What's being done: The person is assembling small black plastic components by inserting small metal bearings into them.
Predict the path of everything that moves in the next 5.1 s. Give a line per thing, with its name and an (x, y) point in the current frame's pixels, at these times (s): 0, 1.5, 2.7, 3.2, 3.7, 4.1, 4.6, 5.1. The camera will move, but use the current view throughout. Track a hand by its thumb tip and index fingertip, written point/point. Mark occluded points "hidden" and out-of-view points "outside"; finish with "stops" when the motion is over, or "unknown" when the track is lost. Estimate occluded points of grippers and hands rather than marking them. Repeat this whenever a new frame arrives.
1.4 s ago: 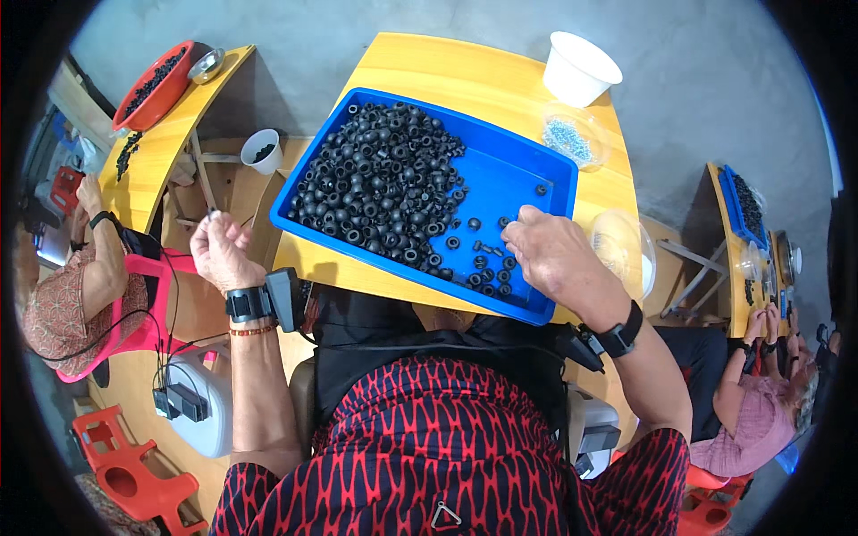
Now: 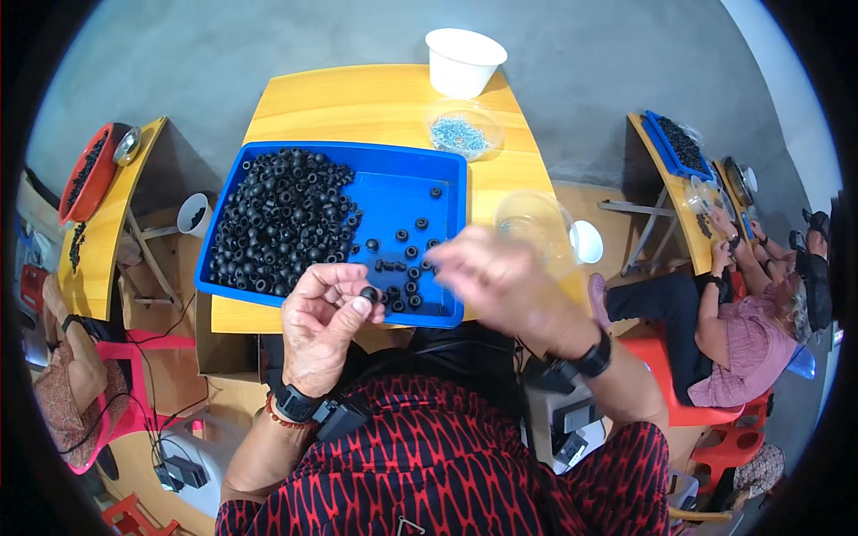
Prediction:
black plastic ball housing: (369, 295) (393, 300) (372, 305) (367, 304) (327, 284) (313, 276) (322, 277) (354, 295)
left hand: (366, 300)/(359, 279) (384, 303)/(385, 288) (365, 310)/(365, 299) (358, 306)/(360, 295) (320, 289)/(319, 270) (307, 281)/(306, 264) (317, 281)/(316, 265) (346, 297)/(350, 279)
right hand: (450, 274)/(441, 257) (450, 296)/(440, 279) (388, 308)/(381, 296) (388, 311)/(373, 294) (404, 247)/(385, 227) (413, 268)/(404, 257) (412, 265)/(405, 259) (384, 289)/(372, 271)

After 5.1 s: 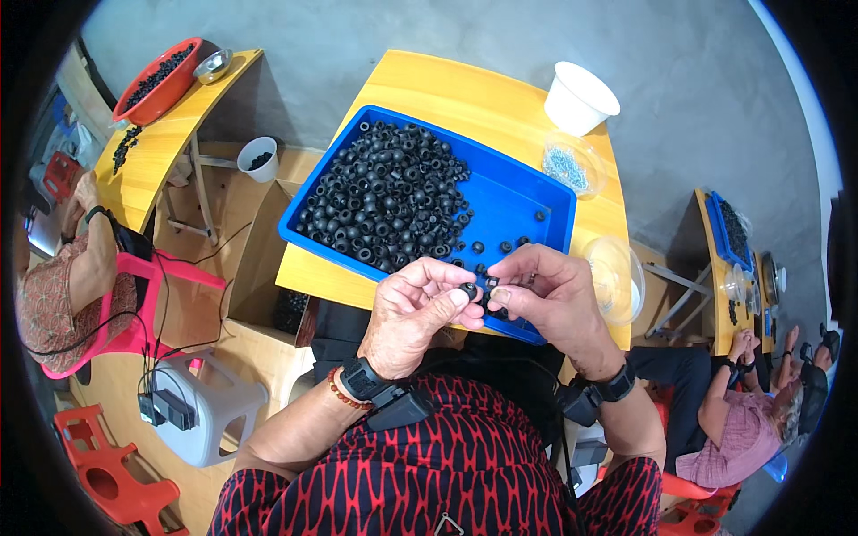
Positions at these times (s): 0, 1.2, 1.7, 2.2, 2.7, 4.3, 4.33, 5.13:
black plastic ball housing: (468, 292) (472, 296) (475, 307) (479, 307) (478, 306) (469, 296) (469, 295) (460, 287)
small black plastic plunger: (491, 284) (480, 291) (480, 306) hidden hidden hidden hidden hidden
left hand: (461, 292)/(466, 276) (465, 298)/(471, 285) (470, 307)/(474, 295) (469, 307)/(474, 291) (466, 304)/(469, 294) (466, 300)/(465, 301) (466, 300)/(465, 300) (461, 293)/(459, 291)
right hand: (499, 294)/(493, 275) (493, 296)/(489, 286) (495, 307)/(485, 297) (497, 306)/(485, 297) (483, 328)/(481, 284) (470, 317)/(471, 273) (469, 317)/(469, 273) (459, 310)/(462, 275)

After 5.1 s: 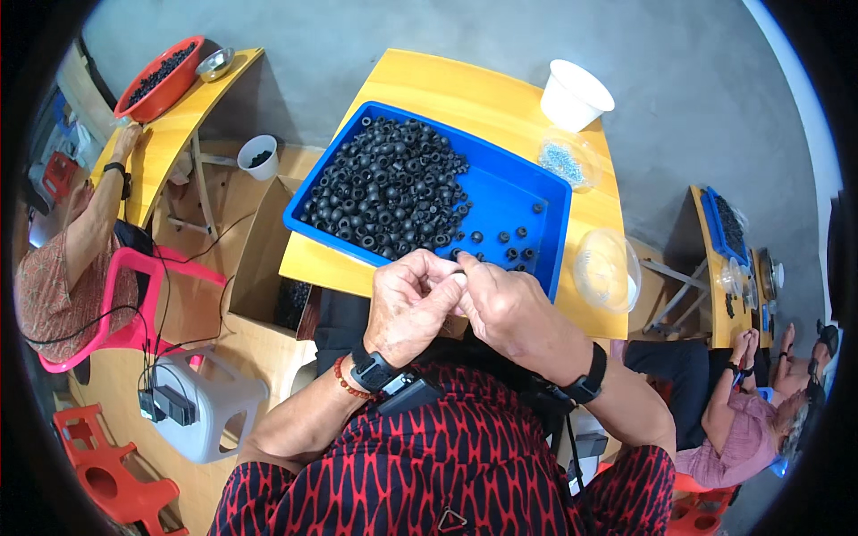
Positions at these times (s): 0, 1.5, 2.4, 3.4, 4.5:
black plastic ball housing: (503, 237) (462, 291) (472, 289) (470, 290) (426, 245)
left hand: (460, 279)/(458, 278) (456, 286)/(458, 275) (467, 294)/(469, 274) (469, 292)/(466, 283) (422, 250)/(418, 239)
right hand: (458, 296)/(461, 262) (509, 294)/(511, 270) (601, 258)/(602, 258) (492, 293)/(480, 274) (489, 269)/(491, 257)

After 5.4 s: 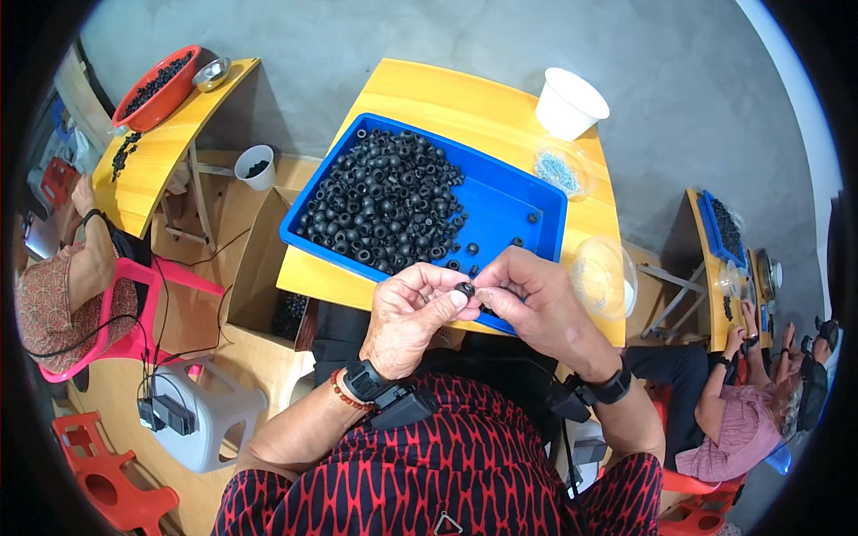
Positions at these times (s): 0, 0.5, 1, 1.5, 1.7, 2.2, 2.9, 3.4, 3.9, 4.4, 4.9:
small black plastic plunger: hidden (478, 280) (473, 287) (470, 296) hidden hidden hidden hidden hidden hidden hidden
right hand: (486, 292)/(484, 286) (490, 285)/(488, 274) (487, 285)/(479, 275) (487, 289)/(468, 280) (484, 291)/(465, 282) (486, 291)/(468, 279) (484, 309)/(466, 273) (464, 319)/(461, 272) (464, 312)/(474, 278) (458, 315)/(466, 270) (463, 312)/(462, 270)

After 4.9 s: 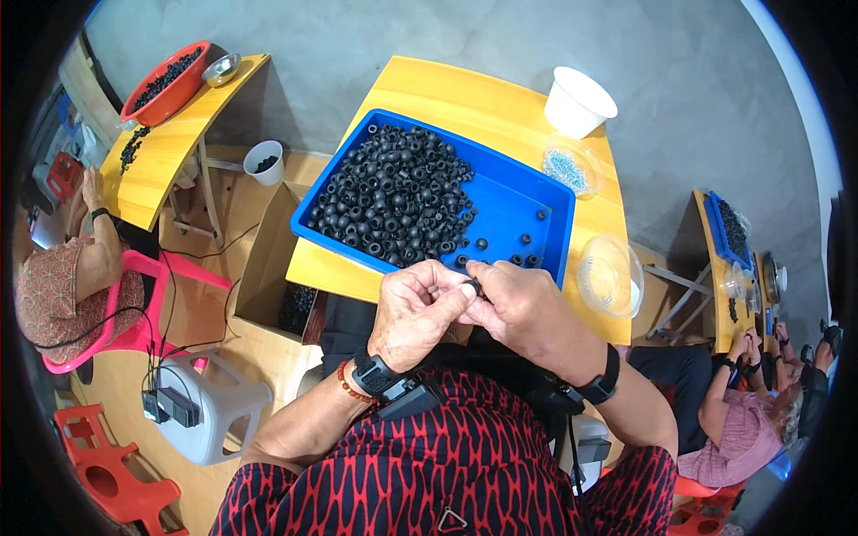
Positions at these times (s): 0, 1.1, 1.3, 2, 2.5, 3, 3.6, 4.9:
black plastic ball housing: (472, 287) (256, 215) hidden hidden hidden hidden hidden hidden
black plastic ball housing: (481, 244) (481, 244) (481, 243) (485, 270) (471, 287) (470, 288) (464, 276) (483, 290)
left hand: (467, 288)/(468, 290) (262, 214)/(246, 211) (268, 218)/(244, 214) (461, 285)/(464, 254) (454, 296)/(458, 276) (449, 295)/(458, 277) (443, 286)/(447, 262) (472, 298)/(481, 282)
right hand: (472, 306)/(472, 264) (498, 247)/(492, 233) (491, 249)/(486, 238) (493, 276)/(484, 267) (512, 299)/(504, 295) (618, 288)/(613, 280) (618, 276)/(614, 267) (567, 283)/(567, 275)

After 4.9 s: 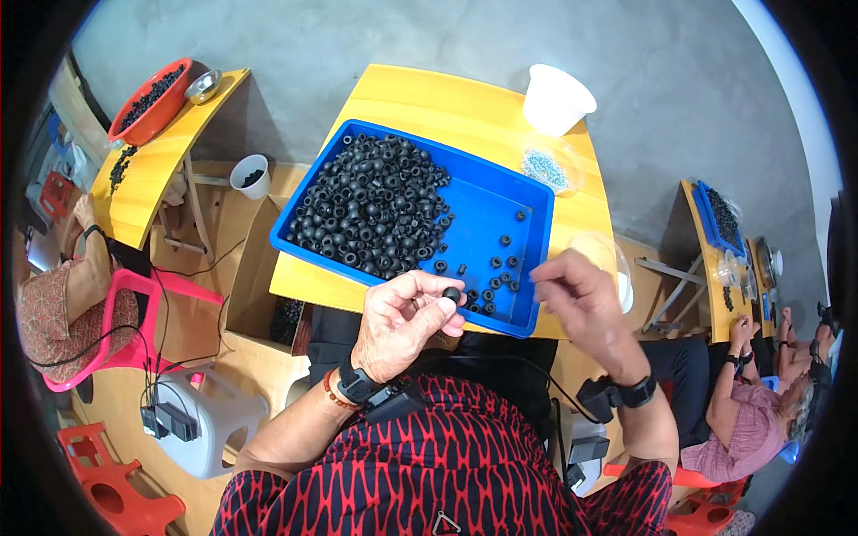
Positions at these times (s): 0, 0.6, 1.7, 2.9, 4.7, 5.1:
black plastic ball housing: (452, 295) (443, 292) (438, 284) (421, 268) (443, 284) (444, 285)
left hand: (449, 303)/(457, 286) (448, 297)/(453, 273) (439, 292)/(438, 275) (423, 273)/(419, 259) (442, 290)/(446, 275) unknown
right hand: (547, 283)/(546, 274) (465, 295)/(459, 286) (469, 297)/(454, 280) (461, 277)/(455, 261) (469, 282)/(468, 271) (467, 283)/(466, 272)

